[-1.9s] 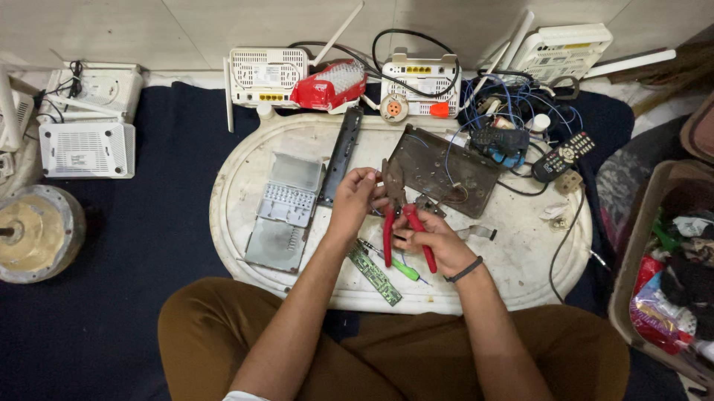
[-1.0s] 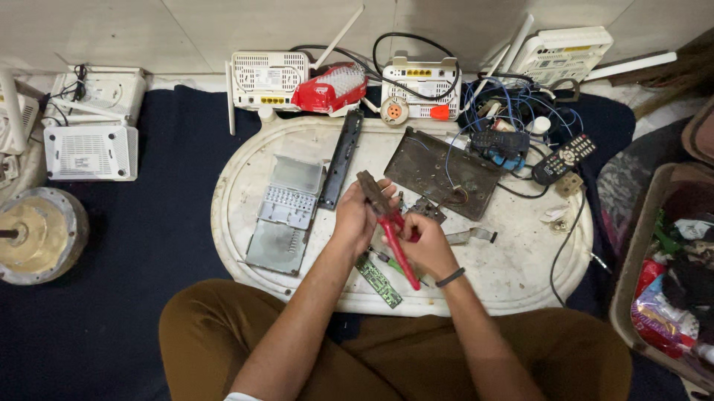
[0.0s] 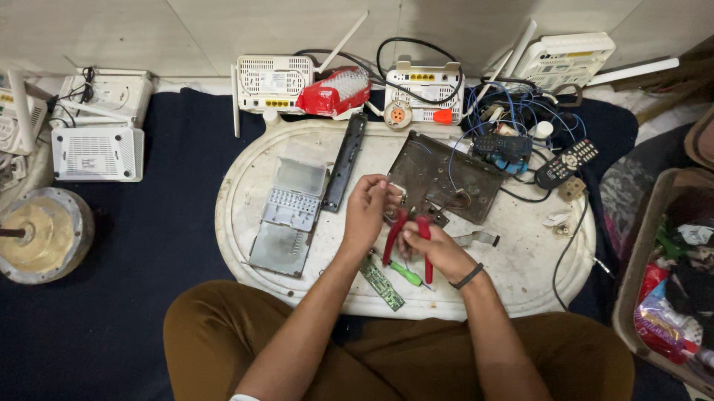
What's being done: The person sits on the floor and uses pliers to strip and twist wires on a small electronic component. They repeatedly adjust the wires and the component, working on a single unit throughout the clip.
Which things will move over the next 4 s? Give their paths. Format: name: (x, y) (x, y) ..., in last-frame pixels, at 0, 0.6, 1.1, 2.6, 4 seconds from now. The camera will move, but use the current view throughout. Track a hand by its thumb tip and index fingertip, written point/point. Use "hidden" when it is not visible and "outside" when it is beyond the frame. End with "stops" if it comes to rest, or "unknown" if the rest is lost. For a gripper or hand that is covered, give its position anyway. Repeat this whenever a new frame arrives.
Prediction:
red-handled pliers: (412, 216) (410, 217) (413, 212) (430, 210) (437, 209)
left hand: (384, 182)/(389, 179) (394, 188)/(394, 186) (395, 190)/(396, 186) (400, 192)/(407, 192) (403, 203)/(403, 199)
right hand: (403, 232)/(400, 242) (407, 230)/(397, 223) (408, 225)/(409, 217) (437, 219)/(444, 196) (445, 214)/(452, 181)

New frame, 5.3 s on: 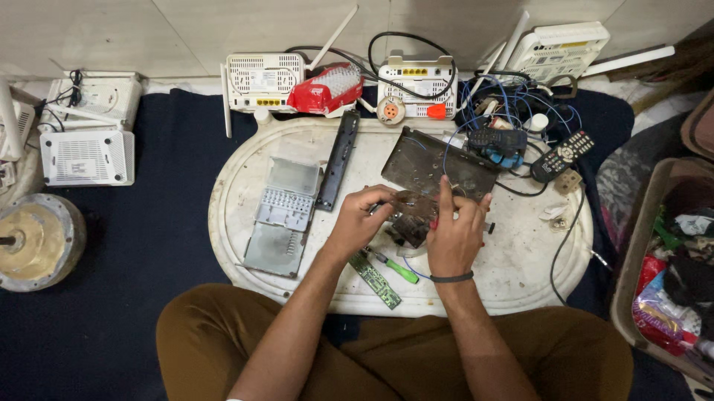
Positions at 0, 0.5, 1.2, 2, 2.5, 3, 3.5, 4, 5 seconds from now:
left hand: (390, 207)/(396, 202) (393, 207)/(398, 202) (394, 210)/(397, 207) (396, 211)/(399, 205) (400, 218)/(406, 211) (400, 218)/(406, 213) (399, 221)/(405, 218) (400, 222)/(408, 216) (399, 217)/(406, 209)
right hand: (439, 221)/(443, 178) (435, 217)/(440, 190) (435, 220)/(443, 209) (436, 220)/(442, 214) (440, 203)/(446, 189) (441, 210)/(447, 189) (438, 207)/(443, 189) (438, 216)/(445, 198) (437, 214)/(440, 198)

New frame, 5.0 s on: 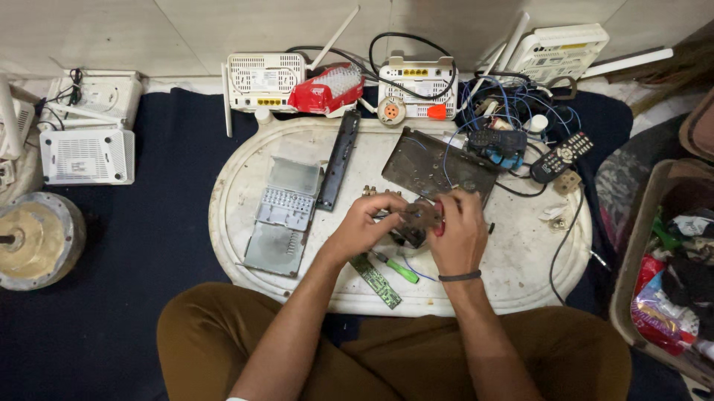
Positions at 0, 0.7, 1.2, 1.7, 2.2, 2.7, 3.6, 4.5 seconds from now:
red-handled pliers: (434, 216) (441, 218) (420, 231) (415, 231) (409, 235) stops
small component with thin blue wires: hidden (396, 194) (396, 197) (402, 202) (406, 204) (407, 207) (413, 205) (420, 211)
left hand: (399, 218)/(405, 210) (392, 196)/(393, 193) (394, 197)/(393, 190) (397, 205)/(399, 198) (398, 208)/(399, 201) (399, 211)/(399, 204) (402, 210)/(407, 206) (405, 215)/(419, 211)
right hand: (437, 214)/(440, 198) (429, 206)/(442, 203) (410, 229)/(430, 236) (407, 233)/(420, 217) (411, 210)/(414, 196) (412, 211)/(415, 209) (416, 211)/(421, 201) (421, 214)/(427, 211)

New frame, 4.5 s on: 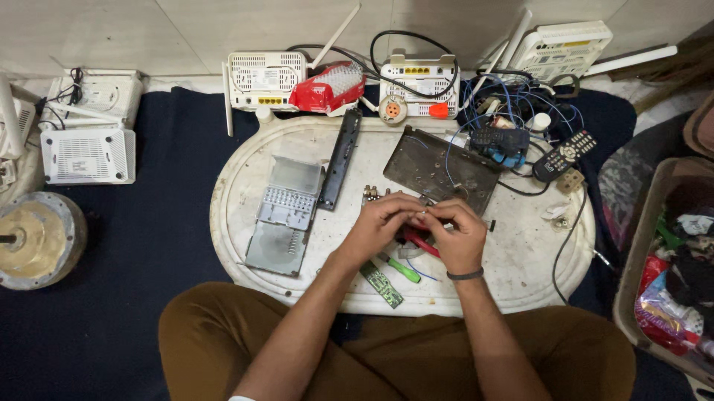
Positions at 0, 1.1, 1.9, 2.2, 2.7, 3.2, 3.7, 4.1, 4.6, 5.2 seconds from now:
small component with thin blue wires: (424, 209) (418, 203) (416, 203) (417, 206) (415, 204) (416, 206) (410, 208) stops
left hand: (409, 213)/(423, 209) (406, 207)/(412, 200) (408, 207)/(410, 202) (412, 210)/(412, 204) (407, 205)/(408, 201) (408, 208)/(410, 203) (406, 210)/(406, 208) (406, 209)/(407, 205) (404, 209)/(408, 204) (402, 205)/(401, 200)
right hand: (425, 213)/(431, 209) (430, 202)/(419, 204) (420, 210)/(419, 206) (422, 210)/(428, 209) (423, 206)/(421, 202) (424, 210)/(421, 211) (413, 216)/(419, 216) (418, 207)/(420, 203) (422, 203)/(415, 218) (418, 212)/(420, 200)

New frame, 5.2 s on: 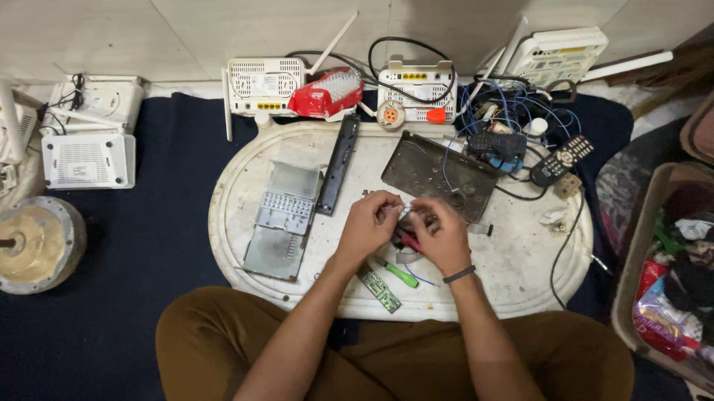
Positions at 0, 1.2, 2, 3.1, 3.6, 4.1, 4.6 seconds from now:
left hand: (398, 210)/(397, 205) (411, 222)/(414, 224) (403, 215)/(403, 210) (401, 215)/(404, 211) (403, 210)/(405, 208) (401, 213)/(402, 216) (402, 215)/(406, 209)
right hand: (413, 217)/(415, 205) (418, 228)/(417, 221) (418, 216)/(417, 225) (417, 215)/(412, 215) (417, 208)/(413, 208) (410, 219)/(412, 212) (421, 214)/(420, 223)

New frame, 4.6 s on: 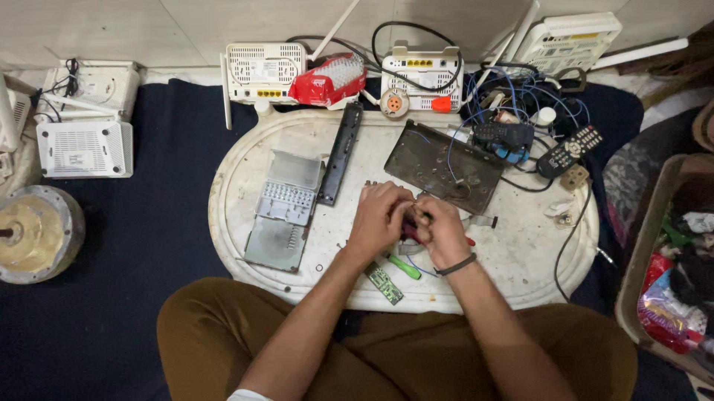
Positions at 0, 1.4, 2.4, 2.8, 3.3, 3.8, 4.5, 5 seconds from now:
red-handled pliers: (411, 229) (411, 229) (411, 229) (411, 229) (411, 229) (409, 223) (409, 224) (401, 205)
small component with thin blue wires: hidden (407, 200) (411, 197) (411, 195) (408, 199) (377, 186) (375, 189) (376, 179)
left hand: (405, 205)/(409, 199) (403, 195)/(408, 199) (406, 201)/(409, 197) (403, 198)/(407, 195) (402, 200)/(403, 199) (379, 185)/(382, 186) (376, 187)/(378, 189) (368, 178)/(376, 179)
right hand: (424, 204)/(423, 213) (413, 207)/(416, 200) (414, 203)/(415, 195) (418, 201)/(418, 193) (419, 202)/(417, 192) (399, 234)/(413, 218) (416, 246)/(422, 232) (415, 229)/(408, 217)

